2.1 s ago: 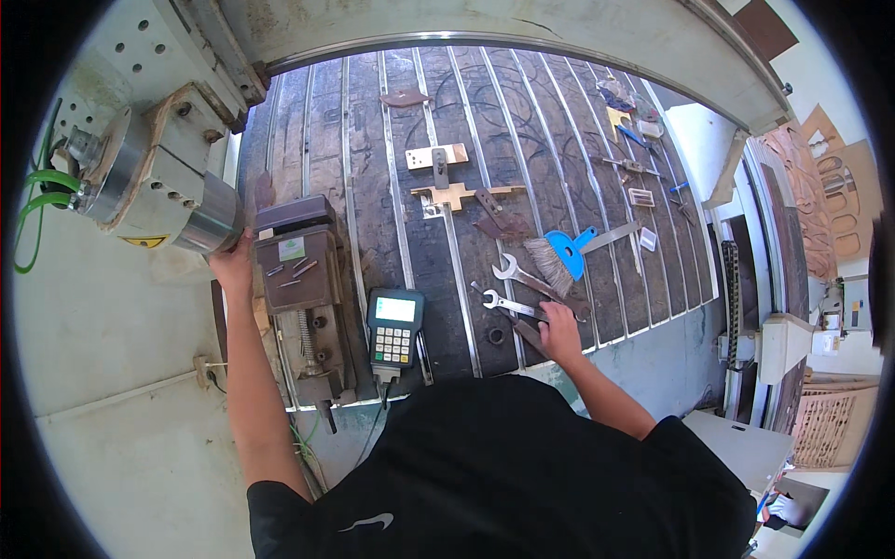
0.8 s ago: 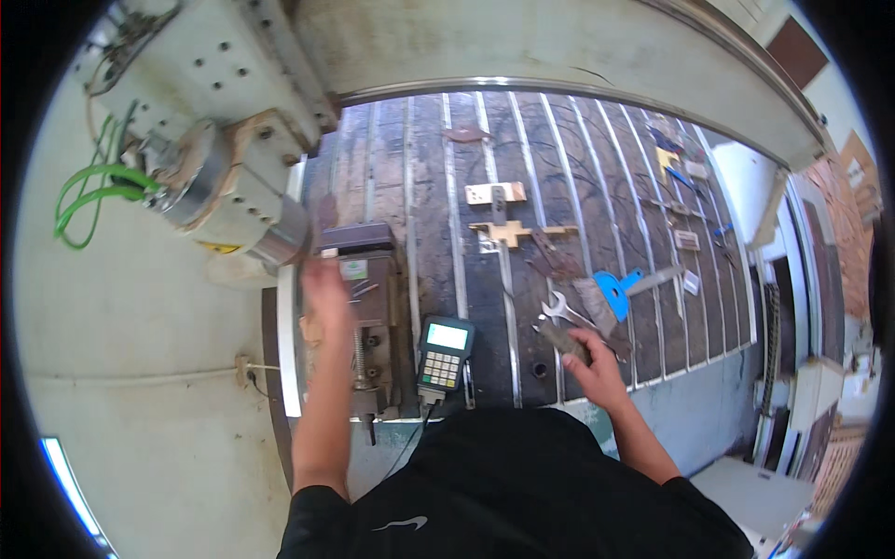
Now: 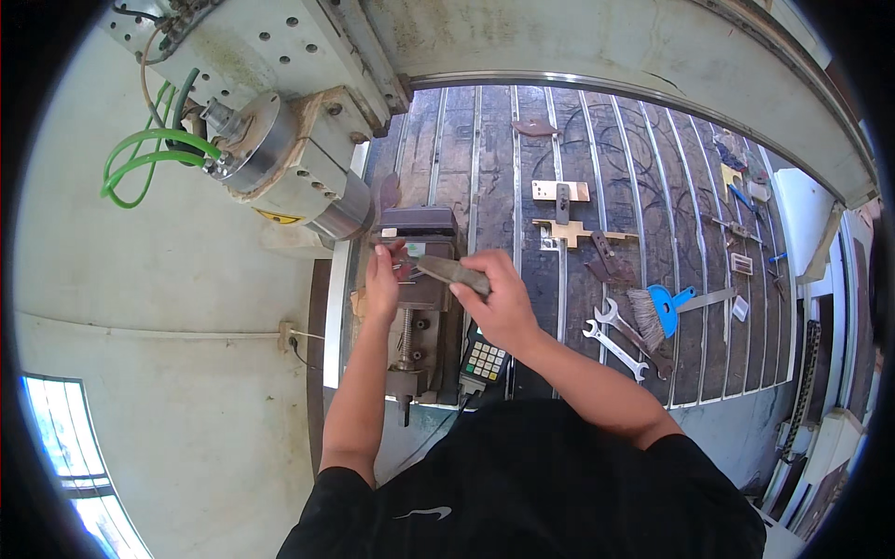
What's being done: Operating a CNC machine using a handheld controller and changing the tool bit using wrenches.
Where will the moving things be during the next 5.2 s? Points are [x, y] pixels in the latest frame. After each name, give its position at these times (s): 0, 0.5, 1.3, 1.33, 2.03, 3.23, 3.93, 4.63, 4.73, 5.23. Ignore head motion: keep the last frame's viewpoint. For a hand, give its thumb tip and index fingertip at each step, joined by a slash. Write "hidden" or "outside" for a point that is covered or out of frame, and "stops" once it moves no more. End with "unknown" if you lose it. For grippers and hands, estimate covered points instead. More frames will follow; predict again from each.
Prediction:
wooden-handled file: [434, 267] [412, 254] [361, 277] [371, 273] [391, 269] [402, 248] [396, 251] [394, 264] [406, 272] [468, 337]
shiny silver wrench: [615, 349] [615, 349] [615, 349] [615, 349] [615, 357] [454, 339] [441, 338] [607, 355] [614, 372] [581, 381]
left hand: [386, 247]/[387, 237] [393, 235]/[365, 221] [357, 221]/[357, 218] [364, 218]/[365, 216] [375, 221]/[371, 216] [385, 225]/[384, 217] [380, 216]/[385, 215] [362, 230]/[378, 229] [383, 244]/[379, 233] [424, 263]/[419, 250]
right hand: [462, 289]/[471, 266] [429, 279]/[440, 254] [397, 325]/[399, 281] [407, 322]/[410, 277] [623, 381]/[630, 367] [474, 356]/[451, 339] [458, 336]/[435, 319] [611, 377]/[618, 349] [616, 394]/[623, 369] [488, 337]/[482, 310]

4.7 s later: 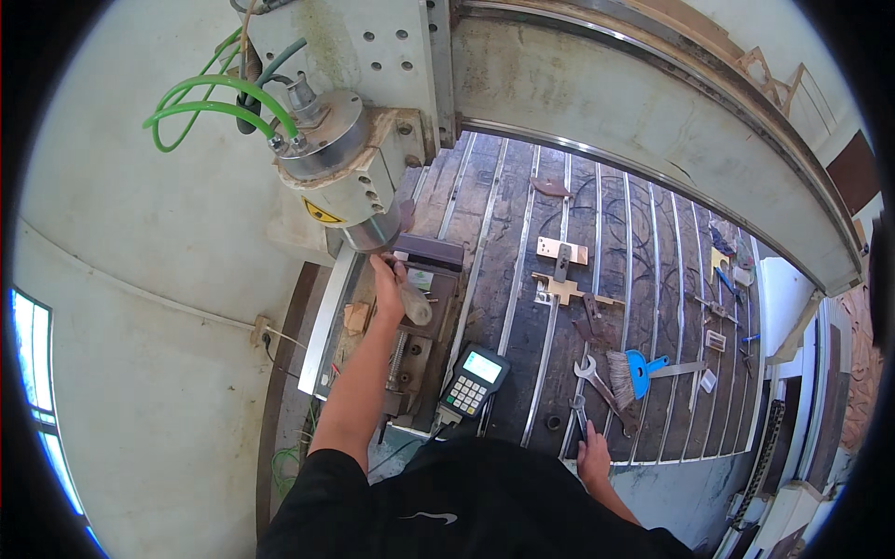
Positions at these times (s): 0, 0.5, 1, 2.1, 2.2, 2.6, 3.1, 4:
wooden-handled file: [408, 295] [469, 364] [543, 395] [676, 427] [672, 423] [669, 431] stops
small dark collet: hidden hidden hidden [342, 392] [350, 395] [423, 389] [430, 398] [407, 362]
left hand: [388, 264]/[386, 253] [429, 290]/[428, 277] [322, 369]/[323, 378] [352, 393]/[344, 382] [362, 395]/[355, 385] [433, 389]/[430, 379] [425, 391]/[437, 388] [413, 369]/[409, 360]
right hand: [581, 444]/[591, 421] [482, 368]/[477, 344] [536, 403]/[536, 375] [669, 420]/[674, 423] [673, 410]/[688, 407] [473, 405]/[469, 374] [437, 410]/[431, 387] [426, 359]/[417, 346]

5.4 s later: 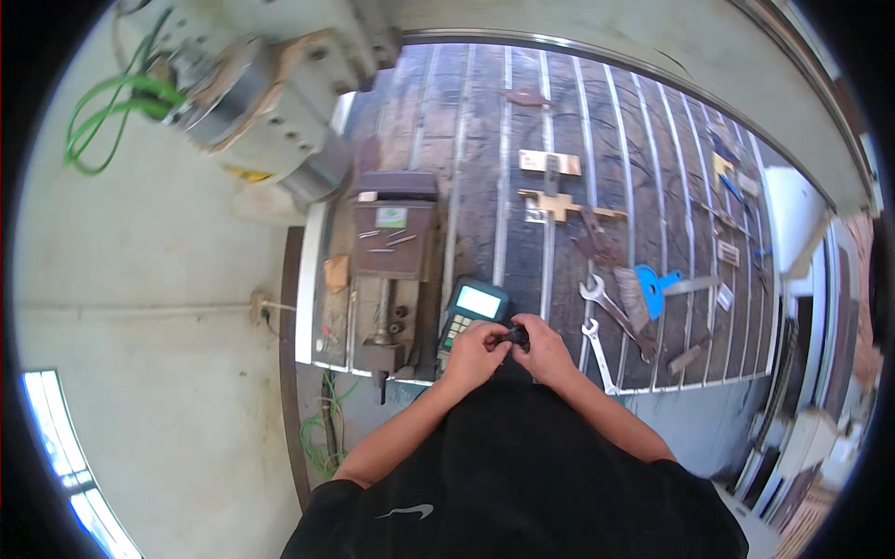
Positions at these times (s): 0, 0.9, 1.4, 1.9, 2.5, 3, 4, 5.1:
black collet nut: [519, 335] [404, 333] [390, 336] [384, 343] [394, 344] [375, 346] [379, 321] [370, 239]
small dark collet: [496, 340] [418, 326] [405, 330] [398, 339] [410, 337] [399, 332] hidden [369, 244]
thin metal tool bit: [401, 240] [401, 240] [401, 240] [401, 240] [415, 254] [380, 346] hidden hidden
left hand: [504, 343]/[501, 331] [426, 320]/[426, 308] [406, 325]/[413, 314] [401, 334]/[406, 324] [421, 336]/[413, 316] [373, 305]/[395, 318] [389, 307]/[392, 296] [362, 259]/[322, 230]
right hand: [515, 345]/[519, 320] [426, 336]/[403, 309] [425, 323]/[408, 272] [428, 249]/[427, 223] [435, 255]/[436, 249] [418, 339]/[410, 332] [403, 304]/[425, 311] [370, 261]/[370, 234]

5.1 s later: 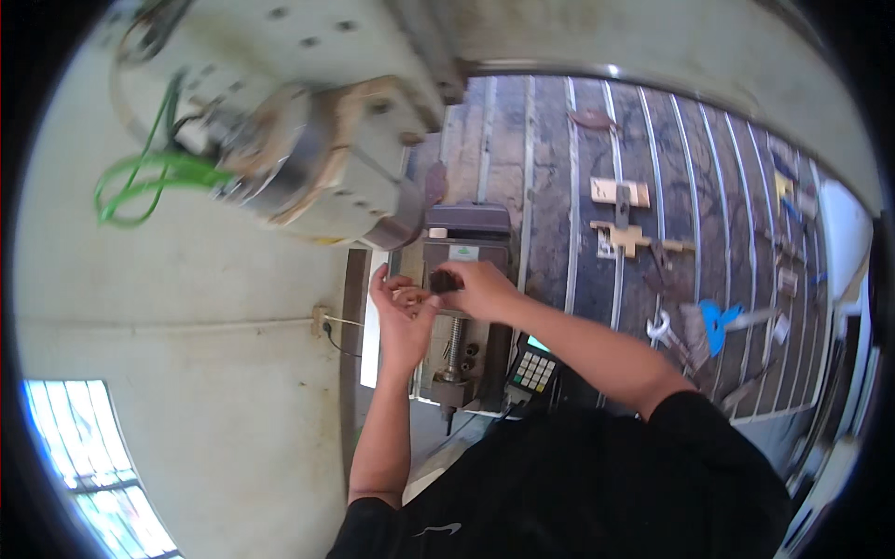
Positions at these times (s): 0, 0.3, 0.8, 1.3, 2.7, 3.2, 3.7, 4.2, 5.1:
shiny silver wrench: hidden [660, 371] [660, 371] [660, 371] [666, 402] [639, 409] [424, 320] [395, 289] [382, 276]
large rusty wrench: [674, 342] [674, 342] [674, 342] [674, 342] [671, 343] [671, 358] [494, 304] [508, 238] [436, 292]
black collet nut: [445, 282] [418, 234] [414, 230] [409, 229] [417, 226] stops
small dark collet: [442, 282] [411, 235] hidden hidden hidden hidden hidden hidden hidden
left hand: [435, 300]/[393, 269] [410, 262]/[385, 240] [366, 199]/[363, 186] [394, 224]/[364, 183] [644, 388]/[659, 381] [607, 415]/[614, 396] [413, 354]/[407, 341] [378, 312]/[369, 306] [370, 291]/[359, 287]
right hand: [443, 301]/[442, 271] [411, 253]/[416, 229] [406, 255]/[395, 226] [401, 256]/[387, 228] [691, 377]/[701, 356] [674, 403]/[679, 389] [516, 346]/[499, 335] [506, 258]/[498, 265] [441, 333]/[433, 313]

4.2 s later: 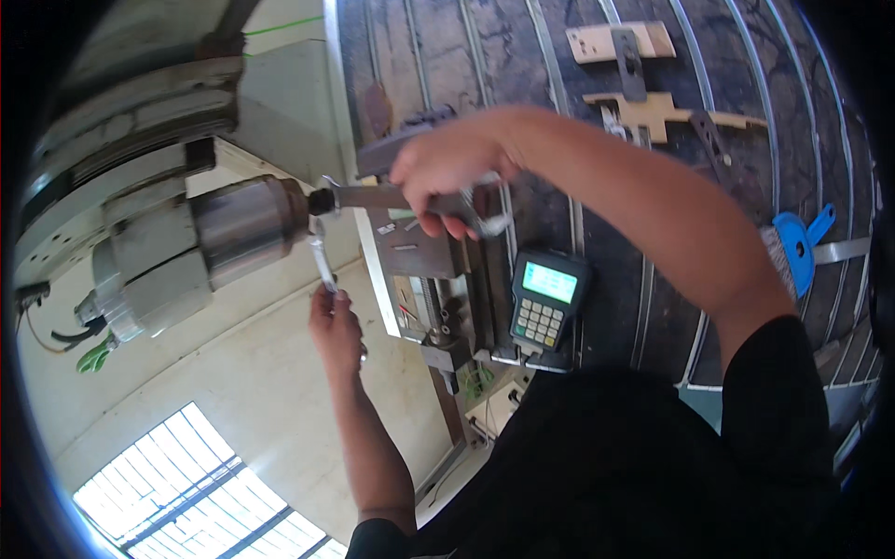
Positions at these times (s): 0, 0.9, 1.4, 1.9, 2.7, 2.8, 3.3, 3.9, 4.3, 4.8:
shiny silver wrench: [329, 279] [316, 267] [339, 278] [318, 268] [317, 257] [317, 255] [316, 249] [332, 237] [351, 228] [332, 243]
large rusty wrench: [399, 200] [374, 267] [375, 261] [376, 260] [384, 263] [386, 259] [408, 268] [382, 273] [392, 267] [383, 274]
black collet nut: [322, 201] [322, 201] [322, 201] [322, 201] [320, 210] [320, 215] [340, 212] hidden hidden hidden
left hand: [341, 293]/[337, 284] [329, 272]/[323, 267] [354, 292]/[349, 285] [328, 265]/[332, 264] [313, 239]/[302, 230] [314, 232]/[302, 222] [340, 262]/[326, 249] [350, 249]/[339, 236] [363, 232]/[357, 233] [349, 243]/[344, 252]
right hand: [425, 214]/[425, 222] [401, 306]/[395, 279] [405, 301]/[402, 279] [404, 300]/[397, 271] [414, 296]/[405, 277] [420, 289]/[404, 274] [429, 301]/[411, 269] [397, 289]/[385, 267] [403, 261]/[396, 276] [382, 280]/[395, 297]

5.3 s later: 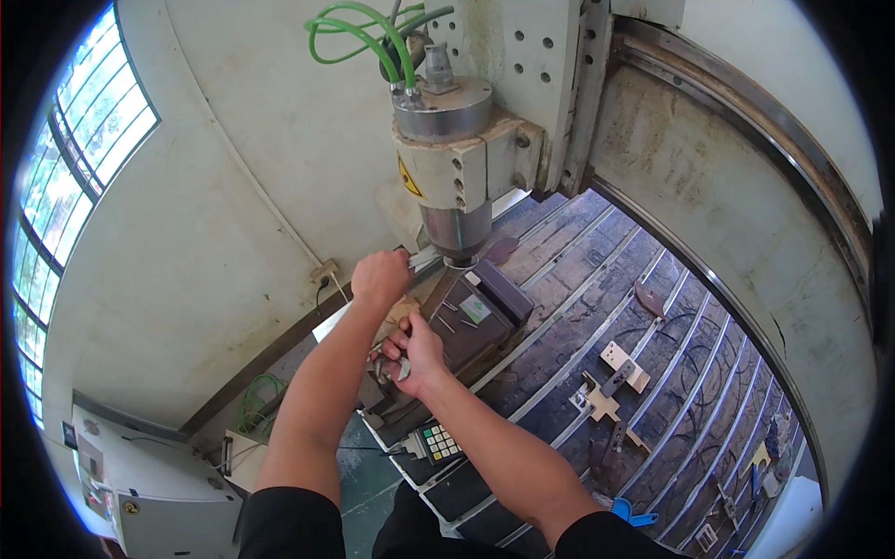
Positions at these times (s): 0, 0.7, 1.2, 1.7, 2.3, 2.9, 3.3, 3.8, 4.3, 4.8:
shiny silver wrench: [415, 261] [407, 249] [406, 247] [410, 250] [416, 417] [514, 509] stops
large rusty wrench: [422, 316] [432, 317] [433, 314] [440, 321] [529, 472] [556, 498] [559, 506] stops
handheld CNC controller: [449, 439] [449, 439] [449, 439] [449, 439] [449, 439] [449, 439] [460, 427] [462, 431] [488, 427] [464, 442]
left hand: [407, 267]/[399, 265] [401, 254]/[398, 248] [401, 254]/[395, 247] [406, 256]/[401, 252] [408, 426]/[406, 409] [487, 492]/[500, 476] [445, 422]/[433, 404] [442, 420]/[443, 423] [476, 425]/[482, 416] [452, 442]/[457, 426]
right hand: [414, 310]/[403, 325] [415, 322]/[413, 343] [419, 324]/[417, 343] [432, 329]/[428, 345] [509, 504]/[518, 506] [557, 518]/[564, 512] [456, 456]/[454, 454] [452, 450]/[468, 444] [483, 445]/[504, 433] [461, 458]/[480, 445]

